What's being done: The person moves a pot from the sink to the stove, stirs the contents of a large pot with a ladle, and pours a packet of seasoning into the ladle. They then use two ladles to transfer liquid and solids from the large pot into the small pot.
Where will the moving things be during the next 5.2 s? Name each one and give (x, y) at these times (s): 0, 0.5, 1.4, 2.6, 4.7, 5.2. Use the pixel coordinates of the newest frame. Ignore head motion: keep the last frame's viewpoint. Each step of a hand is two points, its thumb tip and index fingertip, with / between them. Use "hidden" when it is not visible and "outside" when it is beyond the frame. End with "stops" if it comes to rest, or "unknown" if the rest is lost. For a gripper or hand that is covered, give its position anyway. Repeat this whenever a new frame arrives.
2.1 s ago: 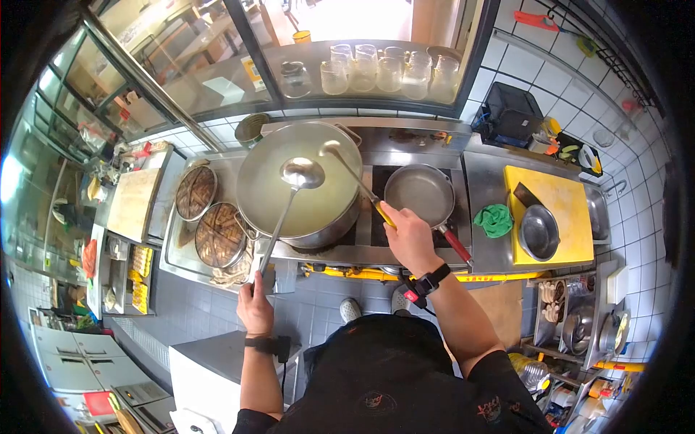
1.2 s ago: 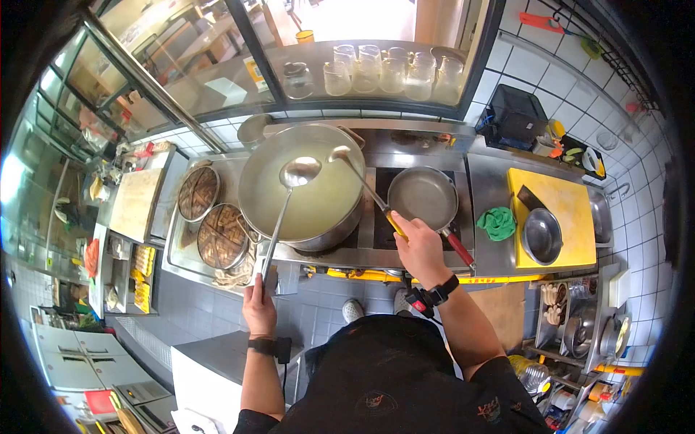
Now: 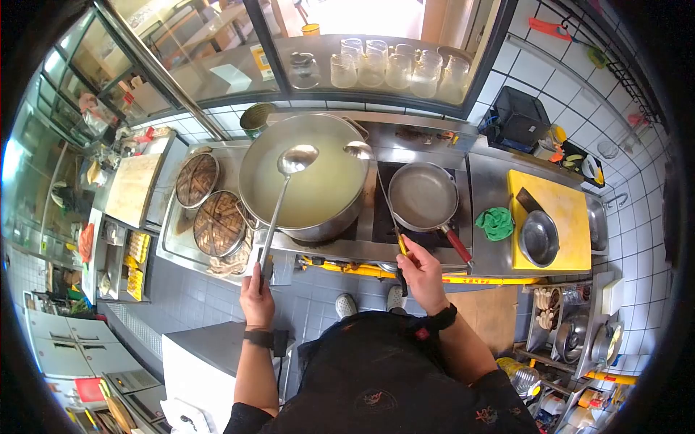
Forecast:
long steel ladle with dark grip: (279, 202) (276, 201) (274, 210) (261, 211) (261, 195) (285, 183)
steel ladle with yellow handle: (386, 199) (361, 205) (365, 202) (546, 252) (505, 203) (505, 203)
left hand: (263, 283)/(257, 263) (265, 285)/(259, 265) (272, 295)/(262, 275) (272, 287)/(263, 272) (253, 233)/(249, 225) (279, 197)/(275, 199)
right hand: (398, 259)/(402, 240) (397, 264)/(395, 241) (386, 257)/(384, 236) (528, 278)/(526, 273) (463, 346)/(466, 346) (458, 356)/(455, 359)

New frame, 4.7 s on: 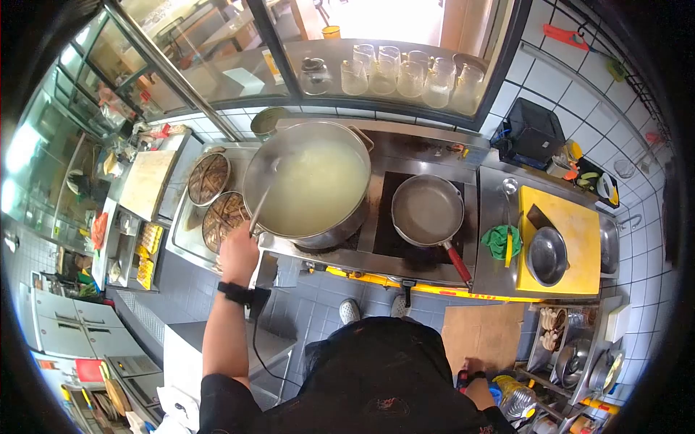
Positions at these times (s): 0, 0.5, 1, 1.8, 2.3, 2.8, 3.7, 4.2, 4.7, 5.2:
long steel ladle with dark grip: (262, 202) (286, 191) (306, 218) (272, 175) (311, 208) (253, 195) (261, 220) (295, 172) (264, 222) (252, 204)
left hand: (251, 238)/(249, 230) (279, 205)/(275, 206) (272, 231)/(275, 226) (260, 183)/(259, 183) (279, 216)/(281, 214) (231, 201)/(232, 199) (233, 221)/(238, 217) (274, 187)/(273, 185) (235, 225)/(239, 220) (237, 220)/(236, 220)
right hand: (459, 363)/(463, 363) (453, 373)/(450, 375) (453, 369)/(452, 371) (455, 373)/(455, 375) (455, 367)/(453, 369) (454, 369)/(453, 371) (456, 363)/(454, 366) stops

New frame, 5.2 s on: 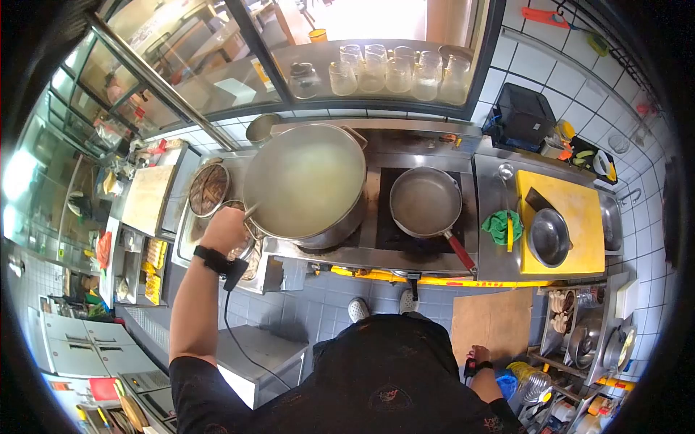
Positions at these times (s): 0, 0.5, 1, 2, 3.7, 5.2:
long steel ladle with dark grip: (253, 209) (268, 223) (303, 221) (265, 215) (276, 213) (264, 215)
left hand: (240, 226)/(238, 226) (254, 243)/(250, 240) (276, 249)/(282, 248) (246, 282)/(246, 268) (266, 285)/(256, 270) (271, 286)/(260, 274)
right hand: (468, 351)/(468, 354) (470, 347)/(471, 349) (469, 352)/(469, 354) (474, 342)/(474, 344) (481, 326)/(482, 328) (482, 322)/(479, 333)

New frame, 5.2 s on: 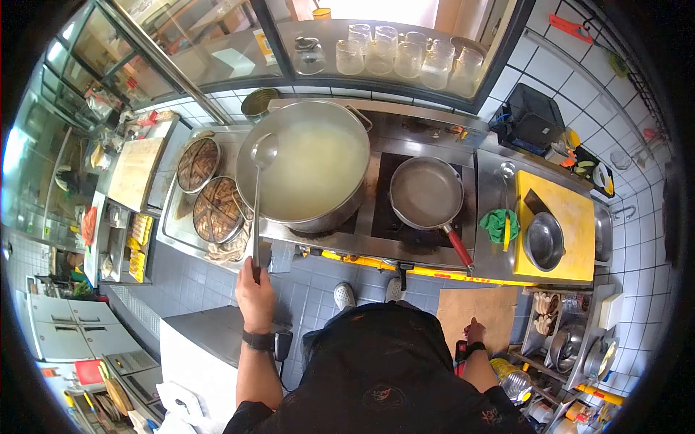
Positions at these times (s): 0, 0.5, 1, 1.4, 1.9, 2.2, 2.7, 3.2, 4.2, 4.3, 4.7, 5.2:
long steel ladle with dark grip: (257, 195) (260, 195) (263, 206) (261, 208) (261, 206) (265, 194) (264, 199) (264, 197) (256, 195) (260, 196) (272, 206) (287, 212)
steel ladle with yellow handle: (508, 206) (508, 206) (507, 202) (516, 207) (522, 223) (471, 218) (414, 216) (406, 216) (433, 219) (437, 218) (447, 226) (420, 218)
left hand: (262, 272)/(250, 259) (263, 273)/(251, 258) (268, 283)/(255, 269) (270, 285)/(257, 272) (271, 285)/(257, 270) (268, 279)/(254, 262) (266, 280)/(253, 261) (267, 279)/(253, 261) (251, 231)/(249, 219) (255, 223)/(253, 217) (263, 223)/(260, 221) (257, 250)/(264, 245)
right hand: (469, 317)/(466, 328) (503, 273)/(507, 274) (502, 230)/(508, 231) (520, 227)/(511, 232) (514, 280)/(508, 276) (456, 295)/(453, 282) (420, 294)/(412, 282) (416, 295)/(406, 283) (433, 295)/(424, 285) (435, 296)/(427, 286) (441, 298)/(433, 286) (428, 292)/(420, 281)

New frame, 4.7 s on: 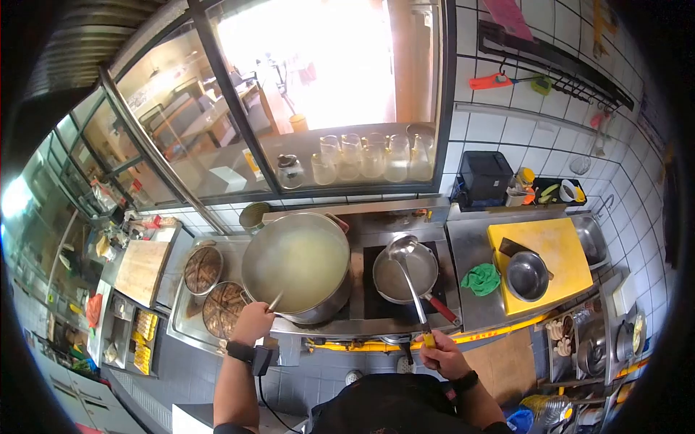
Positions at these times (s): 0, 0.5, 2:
long steel ladle with dark grip: (276, 301) (288, 303) (296, 304)
steel ladle with yellow handle: (414, 291) (391, 290) (359, 273)
left hand: (270, 314)/(267, 313) (267, 334)/(272, 331) (278, 368)/(269, 354)
right hand: (425, 348)/(417, 341) (411, 345)/(404, 339) (391, 314)/(392, 298)

